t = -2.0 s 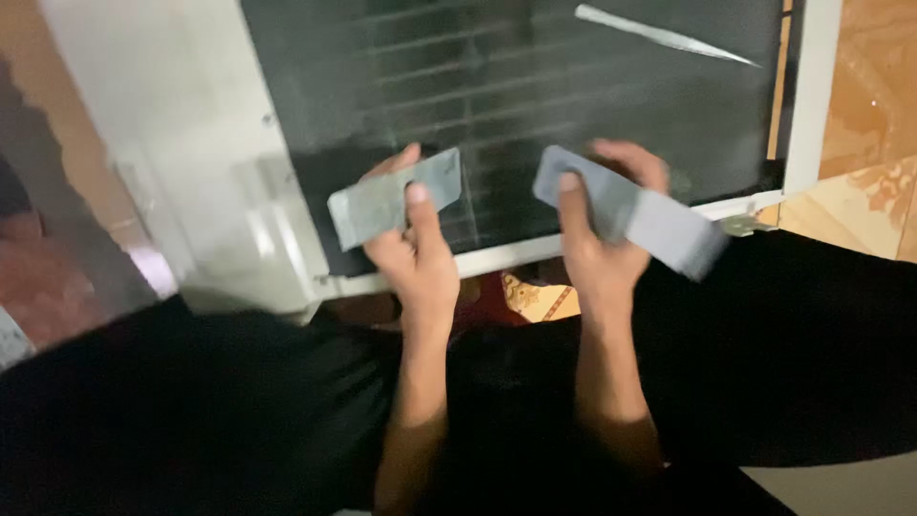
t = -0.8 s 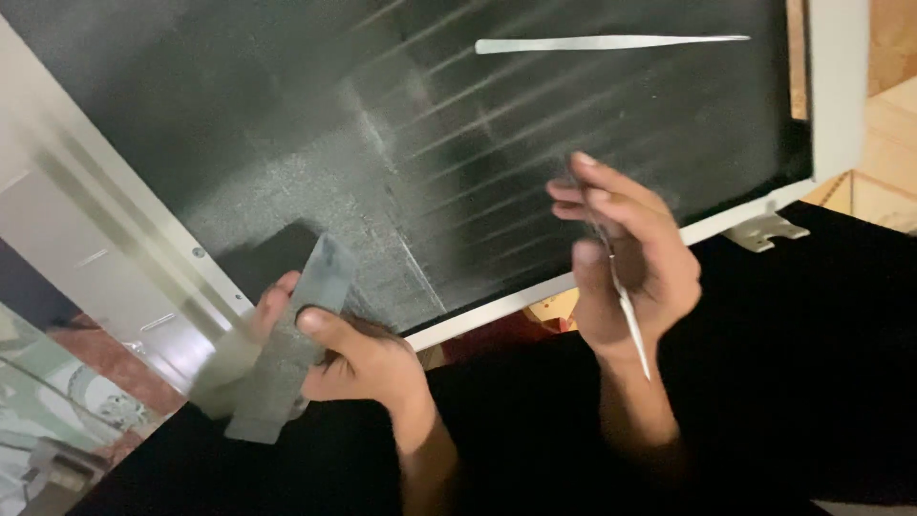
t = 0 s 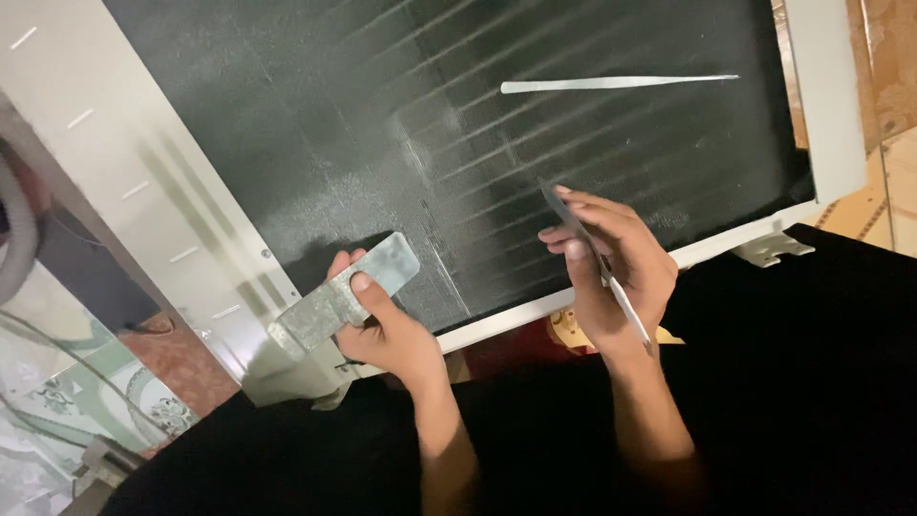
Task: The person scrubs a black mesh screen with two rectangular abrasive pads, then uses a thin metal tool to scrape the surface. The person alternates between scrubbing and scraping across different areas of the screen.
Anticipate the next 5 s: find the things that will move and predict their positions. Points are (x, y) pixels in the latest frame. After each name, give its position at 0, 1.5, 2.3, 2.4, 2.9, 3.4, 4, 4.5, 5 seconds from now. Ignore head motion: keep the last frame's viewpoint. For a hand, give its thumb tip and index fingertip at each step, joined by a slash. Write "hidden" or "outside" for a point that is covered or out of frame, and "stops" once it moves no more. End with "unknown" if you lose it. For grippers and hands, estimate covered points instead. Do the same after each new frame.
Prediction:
mottled gray-green metal strip: (344, 295) (359, 284) (353, 291) (354, 290) (352, 292) (349, 295) (347, 300) (355, 297) (356, 302)
gray metal strip with white tape: (598, 262) (497, 227) (488, 229) (487, 230) (474, 245) (473, 246) (480, 244) (475, 254) (476, 265)
left hand: (359, 278)/(343, 257) (369, 265)/(339, 256) (358, 278)/(345, 261) (361, 275)/(346, 258) (378, 279)/(365, 269) (373, 284)/(367, 277) (362, 267)/(380, 346) (374, 276)/(399, 336) (374, 281)/(402, 341)
right hand: (566, 241)/(578, 209) (458, 244)/(481, 212) (457, 239)/(475, 220) (446, 244)/(479, 215) (438, 248)/(450, 267) (441, 253)/(451, 263) (449, 258)/(452, 251) (444, 266)/(454, 278) (446, 281)/(454, 287)

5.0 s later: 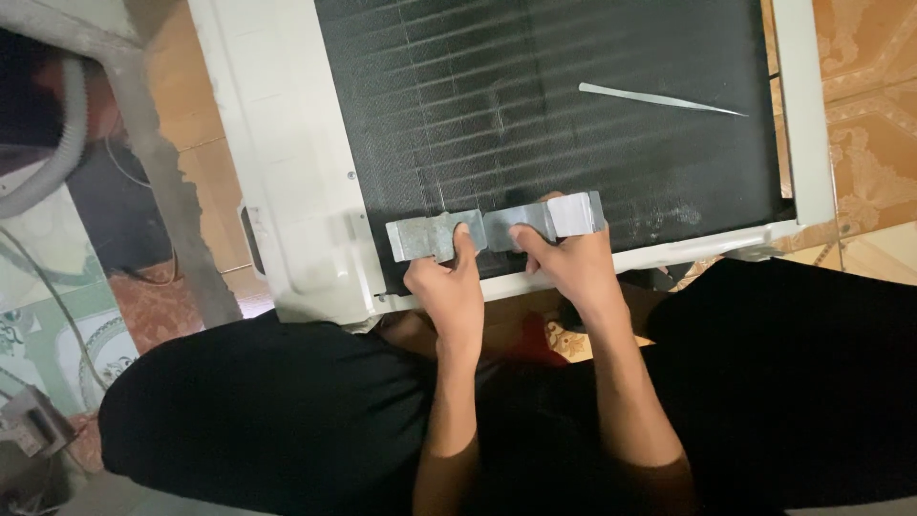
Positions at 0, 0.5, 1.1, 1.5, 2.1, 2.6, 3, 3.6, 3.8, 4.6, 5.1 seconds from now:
mottled gray-green metal strip: (436, 236) (441, 244) (451, 246) (428, 239) (434, 124) (442, 132) (444, 133) (446, 131) (447, 130) stops
gray metal strip with white tape: (545, 221) (545, 231) (542, 234) (581, 205) (593, 94) (576, 96) (570, 102) stops
left hand: (454, 223)/(463, 278) (460, 236)/(462, 288) (471, 239)/(471, 287) (453, 227)/(457, 283) (460, 117)/(436, 96) (470, 121)/(449, 99) (477, 124)/(456, 104) (477, 124)/(456, 102) (476, 123)/(456, 99) (475, 120)/(461, 101) (479, 120)/(466, 102)
right hand: (516, 230)/(521, 238) (517, 238)/(525, 265) (516, 241)/(529, 273) (555, 210)/(557, 216) (581, 81)/(570, 73) (563, 87)/(551, 82) (556, 92)/(547, 88) (556, 93)/(545, 90) (556, 94)/(546, 89) (555, 102)/(546, 93) (551, 106)/(542, 94)

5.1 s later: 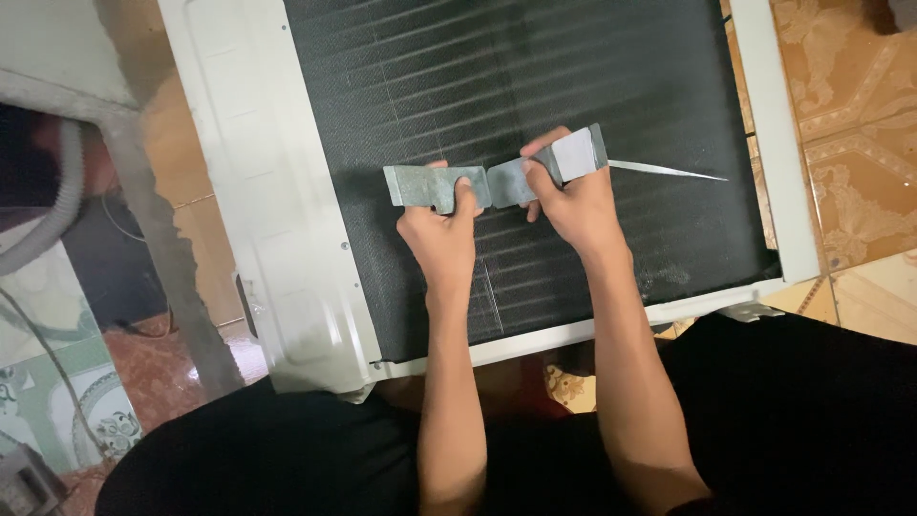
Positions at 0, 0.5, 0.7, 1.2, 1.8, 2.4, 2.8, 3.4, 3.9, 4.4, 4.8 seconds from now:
mottled gray-green metal strip: (436, 188) (437, 190) (437, 190) (438, 195) (444, 199) (446, 206) (452, 219) (464, 235) (439, 234) (433, 230) (438, 218)
gray metal strip with white tape: (547, 165) (546, 163) (546, 163) (548, 167) (550, 173) (552, 186) (558, 207) (560, 218) (589, 210) (618, 156) outside
left hand: (462, 181)/(448, 164) (462, 185)/(446, 166) (461, 185)/(446, 167) (463, 190)/(445, 170) (469, 198)/(451, 178) (470, 206)/(455, 187) (475, 215)/(469, 211) (484, 234)/(474, 230) (459, 228)/(452, 212) (439, 219)/(430, 181) (450, 208)/(444, 184)
right hand: (531, 165)/(521, 154) (531, 164)/(522, 153) (530, 162)/(521, 153) (533, 166)/(521, 157) (535, 173)/(528, 163) (537, 188)/(526, 178) (545, 209)/(536, 200) (548, 225)/(537, 213) (579, 201)/(567, 186) (640, 171)/(623, 86) (760, 38)/outside

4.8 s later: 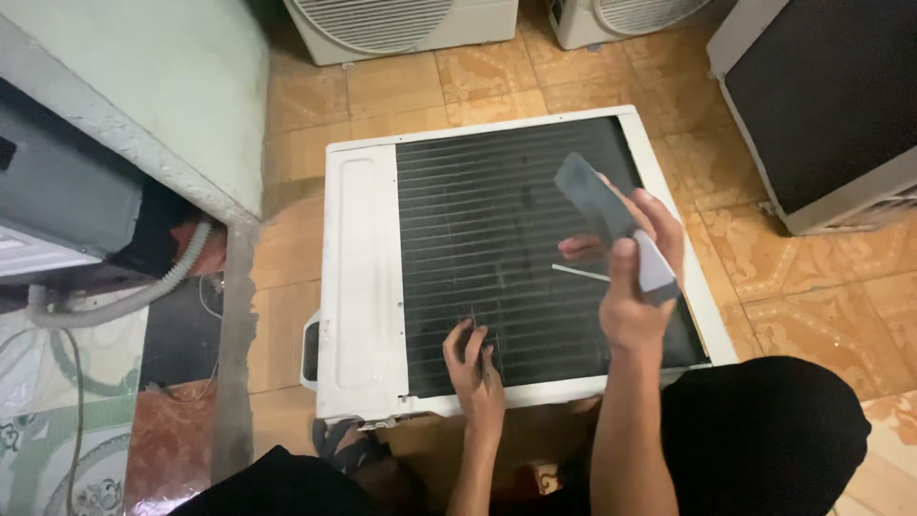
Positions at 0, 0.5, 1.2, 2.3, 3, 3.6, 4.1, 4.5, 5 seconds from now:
mottled gray-green metal strip: (480, 354) (471, 360) (459, 370) (457, 370) (460, 361) (492, 366) stops
gray metal strip with white tape: (619, 229) (603, 254) (572, 272) (560, 280) (478, 324) (478, 332) (460, 341) (458, 347) (456, 349)
left hand: (488, 349)/(489, 327) (486, 343)/(483, 326) (478, 353)/(476, 336) (475, 363)/(472, 345) (494, 407)/(462, 350) outside (208, 484)/(208, 478) (266, 430)/(249, 409) (274, 461)/(240, 453)
right hand: (620, 239)/(645, 195) (592, 260)/(601, 247) (558, 292)/(570, 277) (550, 279)/(558, 277) (467, 331)/(477, 331) (465, 330)/(464, 323) (451, 348)/(448, 341) (448, 349)/(445, 338) (444, 352)/(441, 336)

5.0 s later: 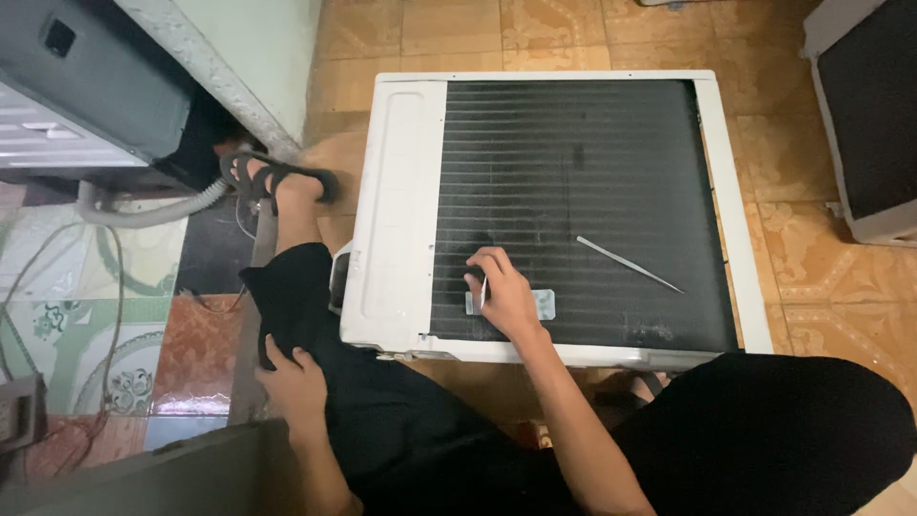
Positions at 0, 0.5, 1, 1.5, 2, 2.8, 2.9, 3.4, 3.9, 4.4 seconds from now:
mottled gray-green metal strip: (510, 304) (516, 270) (526, 282) (506, 280) (510, 277) (513, 279) (512, 281) (517, 286) stops
gray metal strip with white tape: (484, 278) (547, 237) (584, 239) (617, 309) (596, 323) (587, 319) stops
left hand: (298, 350)/(268, 338) (542, 307)/(516, 261) (524, 336)/(532, 288) (528, 324)/(504, 286) (523, 319)/(510, 283) (529, 325)/(514, 286) (528, 330)/(514, 287) (532, 332)/(518, 289) (534, 321)/(518, 289) (533, 329)/(514, 290)
right hand: (471, 279)/(471, 262) (548, 229)/(545, 234) (593, 247)/(600, 236) (594, 308)/(629, 303) (577, 318)/(595, 313) (569, 314)/(578, 309) (568, 314)/(577, 309) (562, 314)/(573, 308) stops

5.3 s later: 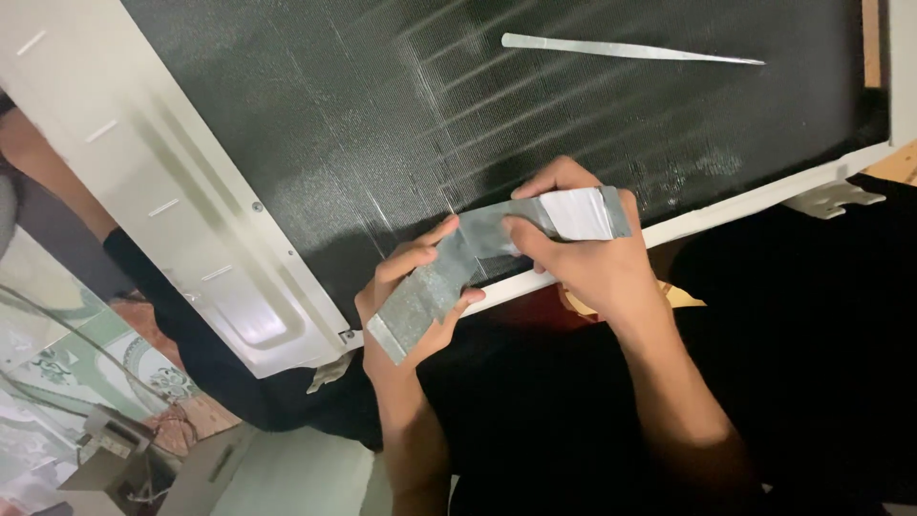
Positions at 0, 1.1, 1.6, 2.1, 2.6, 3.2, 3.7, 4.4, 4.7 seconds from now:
mottled gray-green metal strip: (424, 294) (431, 299) (432, 303) (438, 311) (441, 309) (441, 309) (441, 313) (432, 303) (434, 304)
gray metal strip with white tape: (545, 219) (549, 237) (551, 244) (551, 246) (555, 243) (599, 224) (589, 224) (583, 229) (581, 227)
left hand: (492, 290)/(431, 249) (493, 296)/(439, 256) (496, 300)/(438, 259) (498, 309)/(445, 268) (501, 299)/(449, 267) (491, 284)/(452, 263) (490, 286)/(450, 260) (484, 278)/(441, 253) (489, 284)/(446, 252)
right hand: (508, 231)/(522, 207) (516, 252)/(527, 222) (515, 259)/(529, 229) (518, 264)/(526, 231) (520, 259)/(530, 230) (558, 226)/(578, 199) (549, 224)/(569, 196) (545, 229)/(565, 202) (544, 229)/(564, 192)

